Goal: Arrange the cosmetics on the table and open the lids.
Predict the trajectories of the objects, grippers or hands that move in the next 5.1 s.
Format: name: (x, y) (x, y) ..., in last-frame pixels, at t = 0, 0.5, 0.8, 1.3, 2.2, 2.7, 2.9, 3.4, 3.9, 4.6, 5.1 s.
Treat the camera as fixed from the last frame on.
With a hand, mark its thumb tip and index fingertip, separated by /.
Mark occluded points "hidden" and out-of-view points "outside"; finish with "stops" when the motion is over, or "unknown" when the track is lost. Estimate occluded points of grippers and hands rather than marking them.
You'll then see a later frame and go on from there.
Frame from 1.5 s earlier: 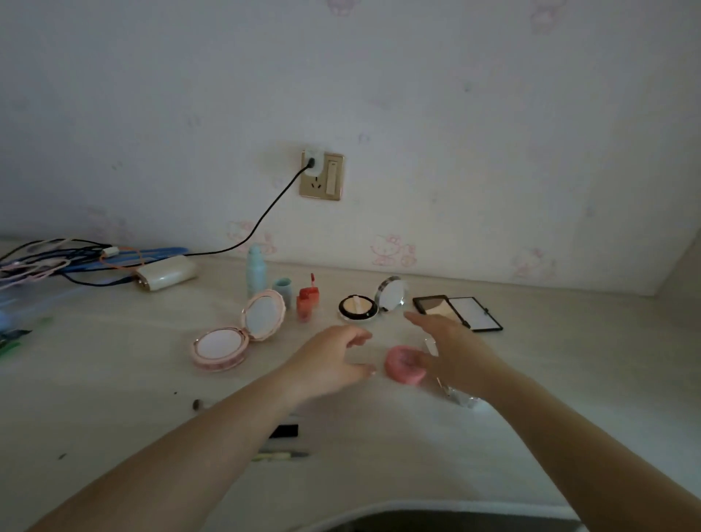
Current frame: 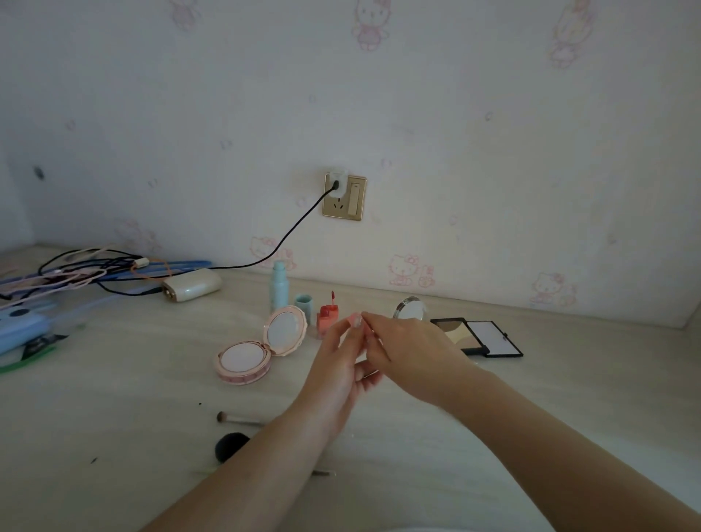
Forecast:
round pink blush compact: hidden (357, 337) (353, 337) (339, 361) (333, 363) (355, 362) stops
ornate white eyeshadow palette: (469, 397) (469, 397) (469, 397) (469, 397) (469, 397) (469, 397) (486, 391) (488, 358) (467, 357) (444, 340) (451, 371)
left hand: (365, 316)/(378, 319) (327, 321)/(349, 329) (354, 346)/(336, 314) (340, 381)/(309, 377) (328, 371)/(309, 353) (450, 405)/(422, 372) (484, 423)/(449, 382) (498, 395)/(477, 336) (438, 375)/(444, 336) (435, 340)/(434, 318) (411, 348)/(436, 353)
right hand: (364, 326)/(361, 325) (394, 312)/(376, 312) (396, 318)/(378, 318) (374, 335)/(360, 342) (365, 330)/(358, 344) (486, 353)/(484, 341) (492, 383)/(487, 367) (473, 370)/(457, 357) (455, 381)/(446, 327) (432, 349)/(420, 340) (459, 332)/(458, 368)

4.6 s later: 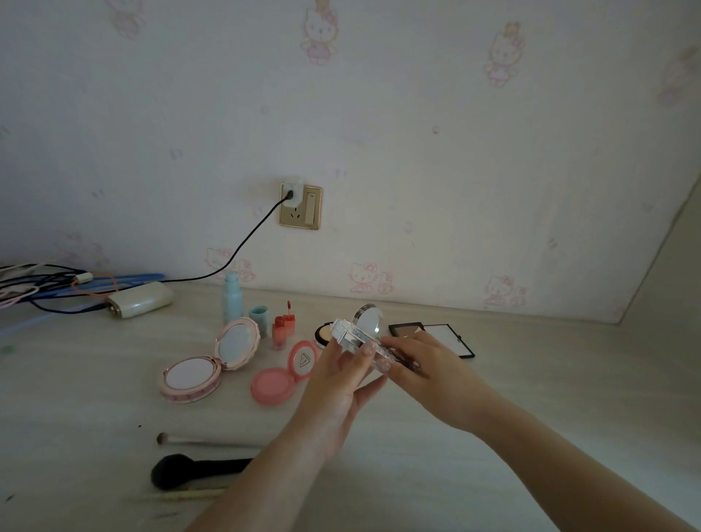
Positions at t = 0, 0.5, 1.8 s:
ornate white eyeshadow palette: (370, 347) (387, 376) (370, 385)
left hand: (377, 346)/(380, 324) (360, 355)/(385, 359) (363, 384)/(372, 381)
right hand: (376, 356)/(368, 346) (405, 337)/(408, 373) (396, 347)/(413, 378)

